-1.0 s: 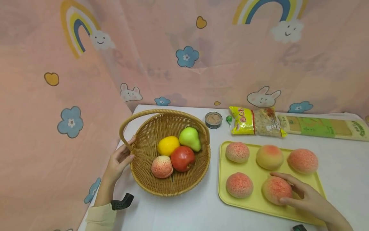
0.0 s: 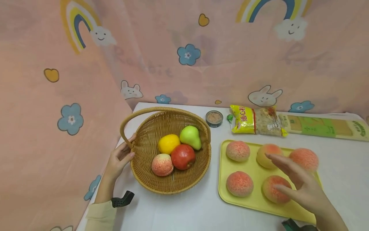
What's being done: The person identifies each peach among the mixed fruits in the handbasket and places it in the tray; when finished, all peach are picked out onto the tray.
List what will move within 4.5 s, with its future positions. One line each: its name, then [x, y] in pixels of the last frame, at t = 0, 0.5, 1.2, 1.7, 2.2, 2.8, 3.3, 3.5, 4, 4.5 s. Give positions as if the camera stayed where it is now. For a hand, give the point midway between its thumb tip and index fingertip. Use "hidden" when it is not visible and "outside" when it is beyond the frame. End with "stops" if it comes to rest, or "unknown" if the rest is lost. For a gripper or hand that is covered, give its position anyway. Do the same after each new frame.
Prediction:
speckled pink peach: [163, 165] [163, 165] [163, 165] [163, 165] [163, 165] [163, 167] [163, 167] [163, 168] [156, 164] [153, 159]
right hand: [275, 169] [222, 162] [170, 143] [153, 153] [160, 164] [163, 167] [165, 168] [165, 169] [159, 163] [158, 156]

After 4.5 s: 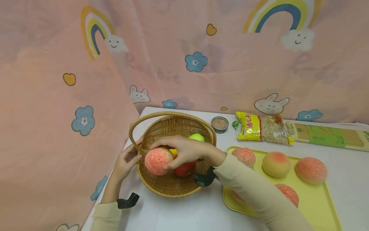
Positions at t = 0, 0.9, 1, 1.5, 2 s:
speckled pink peach: [159, 161] [222, 161] [235, 162] [307, 179] [322, 205]
right hand: [163, 158] [229, 159] [241, 160] [313, 177] [326, 200]

